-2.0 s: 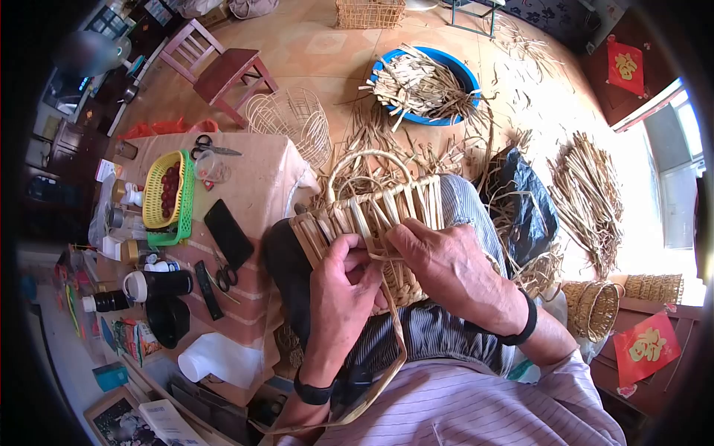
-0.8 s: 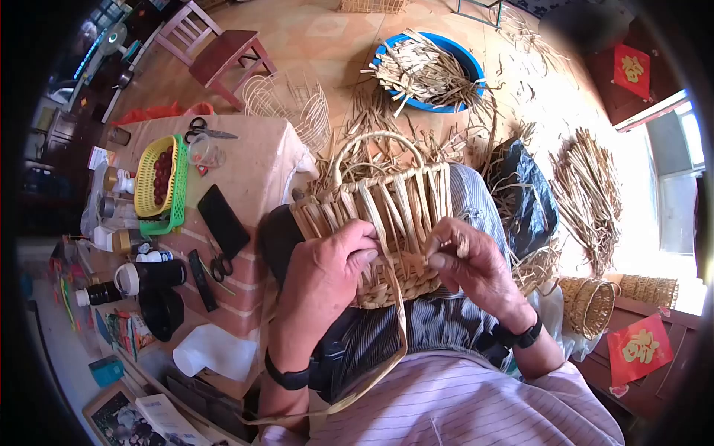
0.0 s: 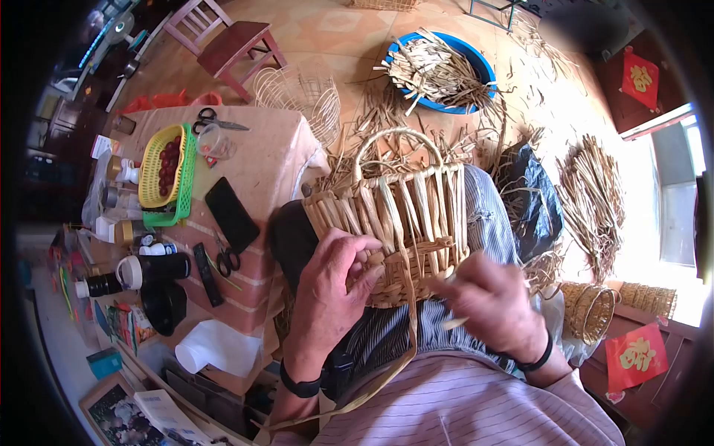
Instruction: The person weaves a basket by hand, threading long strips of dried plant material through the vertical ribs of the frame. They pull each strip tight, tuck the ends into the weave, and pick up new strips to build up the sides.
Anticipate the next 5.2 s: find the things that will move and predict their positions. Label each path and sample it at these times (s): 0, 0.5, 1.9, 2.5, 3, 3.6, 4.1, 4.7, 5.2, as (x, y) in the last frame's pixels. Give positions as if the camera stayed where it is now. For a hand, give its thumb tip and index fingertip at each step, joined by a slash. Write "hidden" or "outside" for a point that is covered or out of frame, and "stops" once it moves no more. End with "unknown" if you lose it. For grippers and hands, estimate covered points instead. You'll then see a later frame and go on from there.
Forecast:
woven straw basket with handles: (390, 229) (393, 228) (411, 221) (405, 219) (400, 223) (397, 228) (396, 231) (403, 228) (407, 227)
long dried straw strip: (408, 355) (424, 301) (449, 324) (400, 335) (401, 337) (421, 330) (412, 326) (406, 341) (402, 343)
shorter dried straw strip: (446, 279) hidden (448, 247) (432, 251) (422, 253) hidden hidden (431, 259) (429, 255)
left hand: (376, 271)/(376, 242) (375, 264)/(375, 244) (399, 254)/(385, 216) (395, 249)/(386, 235) (395, 249)/(382, 235) (400, 247)/(392, 235) (393, 261)/(393, 252) (400, 266)/(395, 255) (399, 265)/(392, 257)
right hand: (450, 291)/(427, 277) (436, 239)/(429, 223) (466, 257)/(457, 226) (442, 253)/(453, 246) (427, 242)/(443, 240) (423, 240)/(434, 237) (425, 247)/(441, 250) (433, 268)/(453, 259) (448, 265)/(446, 251)

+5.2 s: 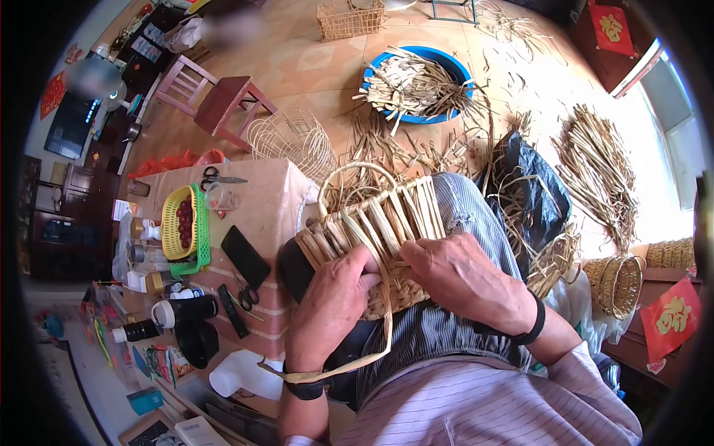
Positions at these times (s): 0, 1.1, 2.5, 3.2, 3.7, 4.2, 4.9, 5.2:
woven straw basket with handles: (375, 243) (375, 242) (378, 237) (371, 245) (369, 245) (370, 245) (391, 260) (404, 258)
long dried straw strip: (388, 346) (395, 348) (351, 346) (380, 190) (380, 187) (373, 183) (398, 206) (415, 200)
shorter dried straw strip: (399, 264) (399, 264) (453, 249) hidden hidden hidden hidden hidden
left hand: (375, 278)/(367, 271) (371, 268)/(365, 270) (370, 260)/(367, 257) (368, 263)/(359, 242) (371, 271)/(370, 242) (329, 219)/(304, 196) (401, 259)/(400, 251) (422, 241)/(411, 244)
right hand: (419, 270)/(413, 258) (406, 269)/(417, 263) (366, 323)/(367, 312) (400, 223)/(402, 238) (395, 218)/(400, 229) (390, 216)/(413, 213) (418, 239)/(434, 229) (433, 229)/(446, 218)

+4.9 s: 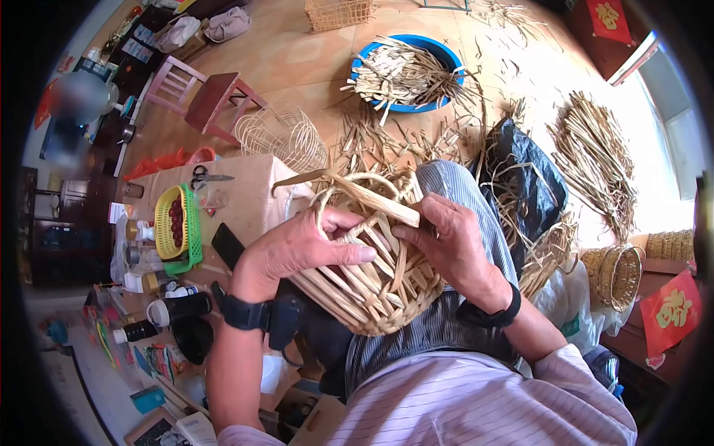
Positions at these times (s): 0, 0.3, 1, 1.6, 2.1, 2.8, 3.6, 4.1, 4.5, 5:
woven straw basket with handles: (366, 256) (380, 253) (388, 255) (370, 258) (359, 265) (363, 260) (368, 253) (383, 248) (377, 255) (381, 250)
long dried straw strip: (374, 201) (392, 194) (434, 173) (371, 222) (379, 191) (386, 201) (396, 200) (403, 198) (417, 173) (464, 213)
left hand: (374, 256)/(377, 247) (397, 236)/(388, 239) (392, 241)/(394, 225) (383, 247)/(387, 224) (382, 248)/(395, 226) (366, 236)/(378, 225) (378, 252)/(393, 237) (380, 255)/(389, 241) (361, 236)/(357, 233) (376, 254)/(388, 233)
right hand: (395, 234)/(412, 223) (411, 223)/(425, 211) (431, 184)/(416, 197) (409, 258)/(418, 243) (402, 259)/(406, 249) (397, 256)/(415, 247) (413, 281)/(405, 252) (424, 253)/(426, 232) (427, 255)/(427, 242) (413, 265)/(415, 238)

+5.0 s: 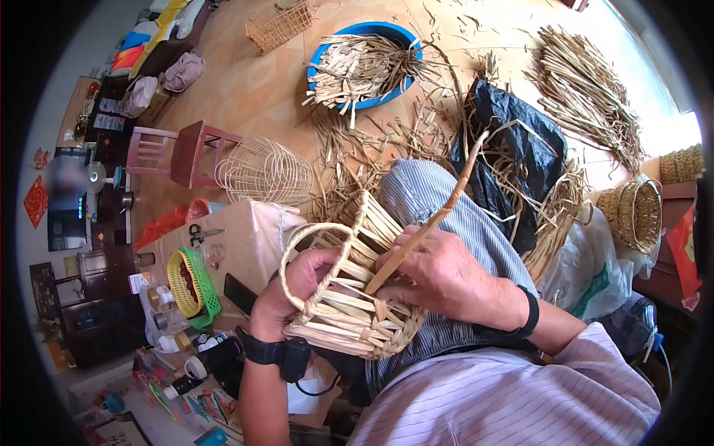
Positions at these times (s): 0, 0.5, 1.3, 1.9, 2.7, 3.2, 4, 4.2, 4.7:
woven straw basket with handles: (353, 284) (349, 288) (349, 288) (347, 291) (347, 292) (339, 297) stops
long dried straw strip: (433, 221) (424, 214) (390, 297) (392, 293) (395, 305) (373, 316) stops
left hand: (350, 288)/(362, 259) (344, 275)/(359, 272) (354, 286)/(362, 265) (344, 290)/(356, 239) (335, 294)/(361, 273) (340, 302)/(364, 276) stops
right hand: (386, 293)/(378, 269) (384, 292)/(371, 269) (384, 291)/(390, 273) (389, 295)/(366, 273) (393, 294)/(367, 272) (392, 298)/(371, 278) (397, 309)/(395, 298) (397, 309)/(393, 297) (409, 315)/(404, 307)

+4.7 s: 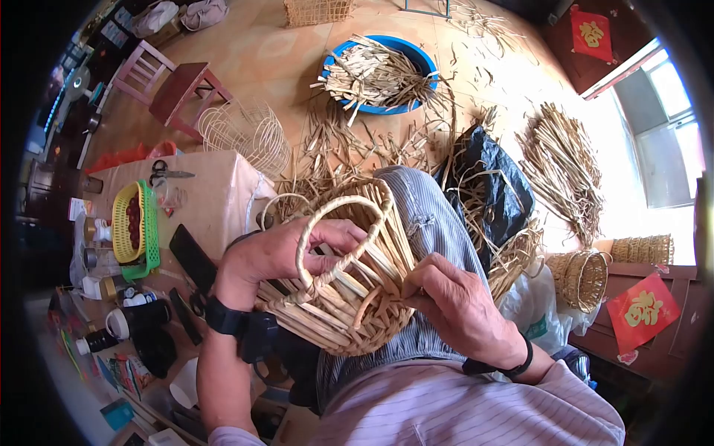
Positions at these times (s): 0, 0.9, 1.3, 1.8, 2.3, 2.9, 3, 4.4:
woven straw basket with handles: (339, 272) (340, 269) (342, 266) (348, 261) (334, 250) (331, 251) (329, 250) (315, 254)
long dried straw strip: (370, 299) (453, 267) (441, 249) (419, 250) (454, 239) (381, 255) (452, 246) (381, 261)
shorter dried straw strip: hidden (452, 308) (453, 305) (432, 287) (393, 293) (395, 292) (387, 290) (395, 299)
left hand: (343, 276)/(361, 256) (339, 275)/(359, 255) (317, 236)/(335, 246) (322, 261)/(300, 247) (287, 237)/(252, 199) (340, 288)/(329, 266) (338, 285)/(332, 265) (332, 272)/(325, 262)
right hand: (410, 303)/(414, 291) (507, 265)/(515, 255) (484, 227)/(481, 232) (426, 254)/(423, 236) (378, 284)/(380, 253) (383, 260)/(396, 241) (368, 281)/(371, 254) (393, 261)/(398, 245)

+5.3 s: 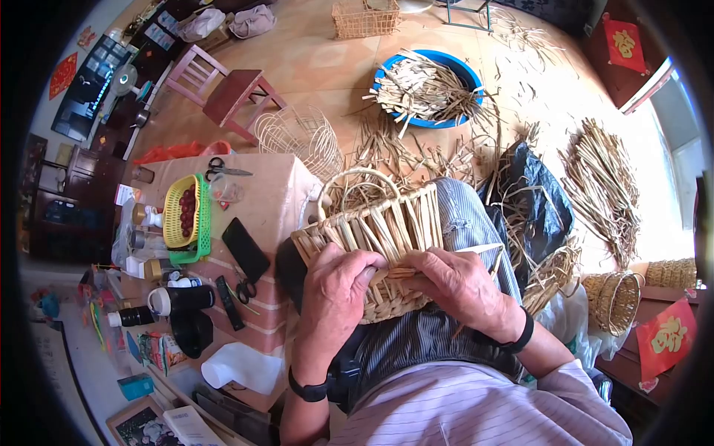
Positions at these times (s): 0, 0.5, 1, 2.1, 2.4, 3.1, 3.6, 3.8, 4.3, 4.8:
woven straw basket with handles: (370, 251) (372, 251) (376, 249) (376, 245) (377, 241) (386, 254) (384, 257) (380, 252) stops
long dried straw strip: (469, 250) (456, 254) (486, 246) (493, 246) (492, 242) (485, 248) stops
left hand: (374, 270)/(378, 262) (373, 276)/(378, 263) (374, 272)/(378, 264) (380, 285)/(379, 267) (383, 278)/(384, 263) (361, 209)/(350, 164) (386, 239)/(382, 208) (387, 241)/(381, 208) (375, 237)/(382, 208) (374, 240)/(376, 214)
right hand: (410, 286)/(406, 262) (422, 295)/(409, 267) (413, 283)/(404, 264) (405, 265)/(413, 253) (408, 262)/(420, 251) (406, 267)/(415, 255) (416, 267)/(410, 256) (413, 269)/(418, 259) (415, 271)/(420, 261) (416, 276)/(421, 264)

